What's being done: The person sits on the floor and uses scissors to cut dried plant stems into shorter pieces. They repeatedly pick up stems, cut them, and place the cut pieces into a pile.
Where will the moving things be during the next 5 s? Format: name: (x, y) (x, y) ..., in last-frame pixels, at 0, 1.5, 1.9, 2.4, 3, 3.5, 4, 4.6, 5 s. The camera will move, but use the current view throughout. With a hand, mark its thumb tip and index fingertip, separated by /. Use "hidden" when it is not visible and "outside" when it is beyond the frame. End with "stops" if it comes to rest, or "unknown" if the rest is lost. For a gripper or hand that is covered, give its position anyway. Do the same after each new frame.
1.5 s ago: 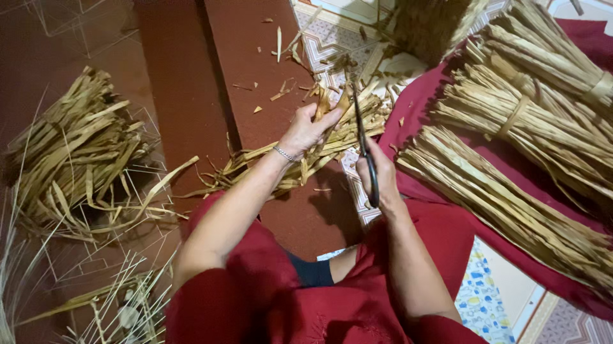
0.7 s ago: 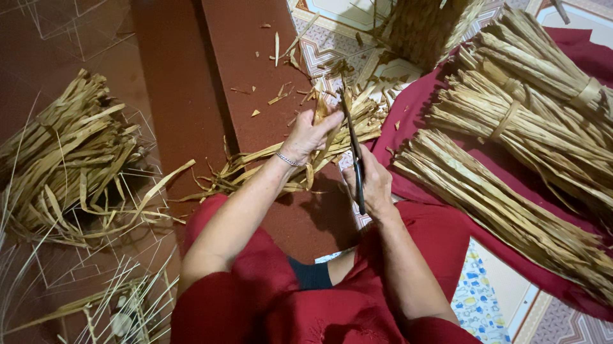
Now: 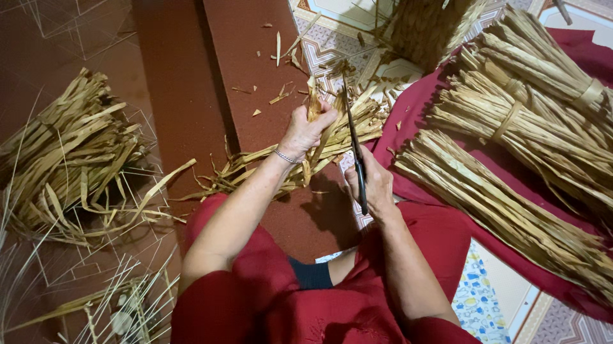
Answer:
black-handled scissors: (356, 153) (350, 157) (351, 155) (355, 154) (393, 141) (430, 126) (383, 140) (349, 154) (353, 153)
handful of dried plant stems: (311, 129) (314, 133) (311, 130) (307, 128) (307, 128) (334, 136) (324, 125) (315, 125) (312, 124)
left hand: (335, 113)/(330, 116) (332, 110)/(331, 113) (333, 111)/(331, 117) (333, 114)/(330, 119) (315, 100)/(316, 110) (365, 142)/(368, 123) (337, 120)/(329, 123) (336, 115)/(330, 117) (332, 113)/(330, 114)
right hand: (347, 167)/(358, 143) (339, 170)/(351, 151) (344, 169)/(352, 148) (347, 168)/(353, 148) (395, 144)/(379, 146) (439, 131)/(415, 126) (382, 144)/(373, 154) (346, 167)/(348, 148) (351, 163)/(349, 153)

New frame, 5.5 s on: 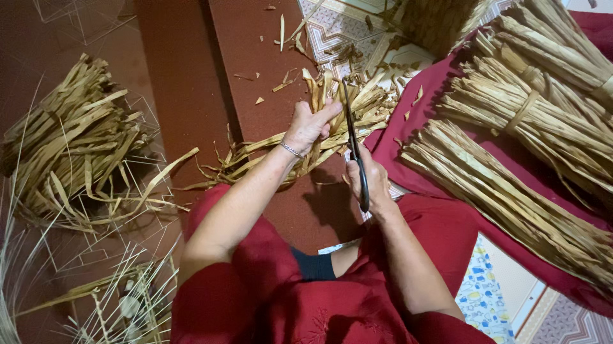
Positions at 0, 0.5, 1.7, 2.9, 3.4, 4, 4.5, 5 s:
black-handled scissors: (355, 148) (359, 145) (370, 133) (355, 147) (432, 125) (424, 121) (352, 145) (353, 146)
handful of dried plant stems: (317, 115) (319, 112) (322, 104) (320, 108) (339, 111) (348, 111) (311, 105) (318, 108)
left hand: (339, 105)/(335, 108) (339, 108)/(335, 112) (337, 104)/(331, 106) (341, 106)/(337, 109) (353, 114)/(347, 95) (359, 121)/(353, 116) (333, 106)/(330, 108) (338, 109)/(331, 112)
right hand: (349, 161)/(356, 142) (355, 156)/(356, 155) (368, 145)/(364, 133) (349, 159)/(352, 150) (437, 133)/(419, 121) (420, 132)/(408, 126) (349, 162)/(350, 142) (349, 158)/(350, 155)

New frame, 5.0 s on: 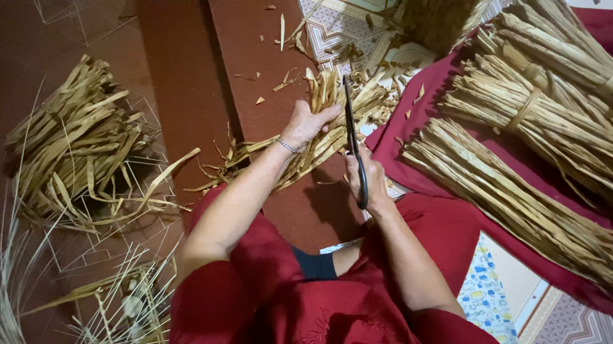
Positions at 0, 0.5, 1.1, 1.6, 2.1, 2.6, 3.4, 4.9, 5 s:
black-handled scissors: (354, 145) (424, 127) (402, 128) (360, 137) (366, 138) (369, 128) (406, 128) stops
handful of dried plant stems: (319, 107) (328, 100) (341, 95) (322, 100) (323, 101) (331, 113) (340, 121) (335, 115) (346, 100)
left hand: (339, 108)/(332, 111) (344, 104)/(335, 77) (350, 99)/(344, 96) (344, 106)/(335, 106) (342, 107)/(334, 110) (350, 118)/(350, 123) (353, 133)/(339, 115) (359, 109)/(360, 101) (359, 104)/(348, 103)
right hand: (350, 157)/(351, 154) (432, 131)/(406, 128) (401, 131)/(389, 139) (358, 148)/(359, 135) (362, 143)/(357, 147) (348, 140)/(357, 126) (385, 132)/(392, 120) (388, 135)/(398, 127) (385, 137)/(391, 135)

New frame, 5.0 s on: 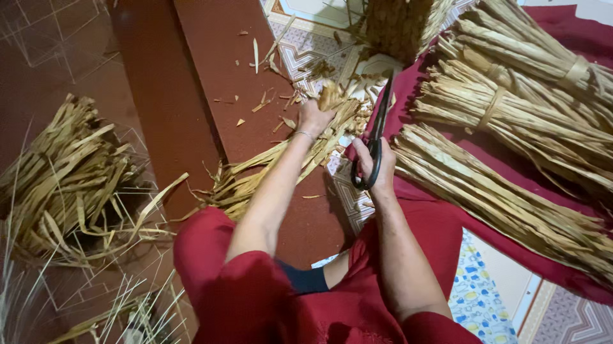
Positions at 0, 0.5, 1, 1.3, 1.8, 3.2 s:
black-handled scissors: (375, 137) (339, 142) (336, 142) (346, 142) (383, 133) (340, 143)
handful of dried plant stems: (321, 110) (296, 112) (297, 111) (299, 112) (310, 125) (305, 110)
left hand: (333, 113)/(324, 113) (317, 112)/(309, 111) (318, 114)/(313, 112) (318, 113)/(315, 115) (335, 112)/(325, 108) (324, 111)/(322, 109)
right hand: (358, 143)/(364, 141) (335, 154)/(336, 141) (333, 154)/(333, 144) (344, 148)/(336, 147) (390, 132)/(367, 135) (333, 157)/(338, 144)

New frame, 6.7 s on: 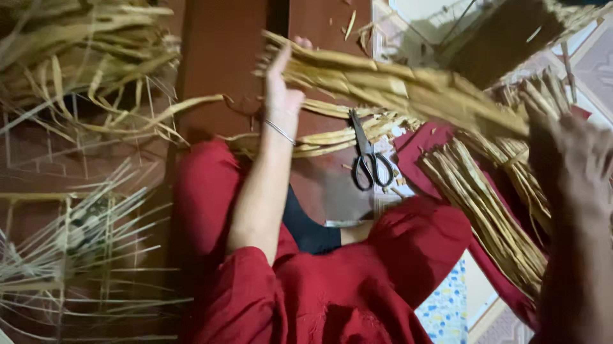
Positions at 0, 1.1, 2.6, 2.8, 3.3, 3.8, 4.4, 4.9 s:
black-handled scissors: (366, 153) (366, 153) (366, 153) (366, 153) (366, 153) (366, 153) (364, 151) (388, 150)
handful of dried plant stems: (397, 88) (430, 168) (412, 144) (400, 139) (409, 133) (395, 126) (353, 58) (336, 48)
left hand: (283, 41)/(290, 36) (282, 77)/(306, 66) (308, 134)/(325, 120) (292, 132)/(307, 113) (372, 165)/(387, 98) (392, 139)/(410, 103) (371, 57)/(365, 64) (347, 35)/(348, 49)
right hand: (537, 174)/(567, 143) (369, 138)/(373, 117) (472, 153)/(466, 139) (470, 142)/(468, 131) (403, 130)/(405, 116) (385, 139)/(388, 123) (362, 173)/(378, 156) (391, 161)/(375, 150)

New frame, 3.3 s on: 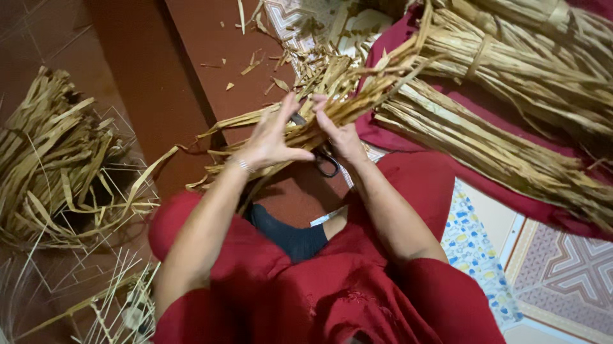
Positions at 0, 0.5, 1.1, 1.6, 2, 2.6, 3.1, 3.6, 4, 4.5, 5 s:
black-handled scissors: (318, 148) (318, 148) (318, 141) (322, 137) (320, 129) (317, 129) (317, 116) (327, 120) (325, 115) (321, 124) (334, 116)
handful of dried plant stems: (330, 113) (317, 111) (219, 81) (195, 82) (206, 88) (207, 88) (219, 93) stops
left hand: (308, 160)/(289, 92) (319, 125)/(316, 84) (230, 73)/(238, 77) (193, 67)/(211, 75) (205, 72)/(222, 81) (203, 70)/(219, 80) (223, 76)/(239, 86) (222, 78)/(236, 87) (225, 81)/(231, 90) (221, 78)/(233, 87) (229, 85)/(241, 91)
right hand: (320, 114)/(319, 98) (313, 128)/(315, 109) (327, 162)/(334, 139) (327, 147)/(313, 141) (334, 132)/(309, 125) (305, 140)/(320, 121) (304, 133)/(326, 103) (319, 126)/(323, 123) (337, 126)/(318, 123) (331, 138)/(313, 122) (344, 134)/(322, 112)

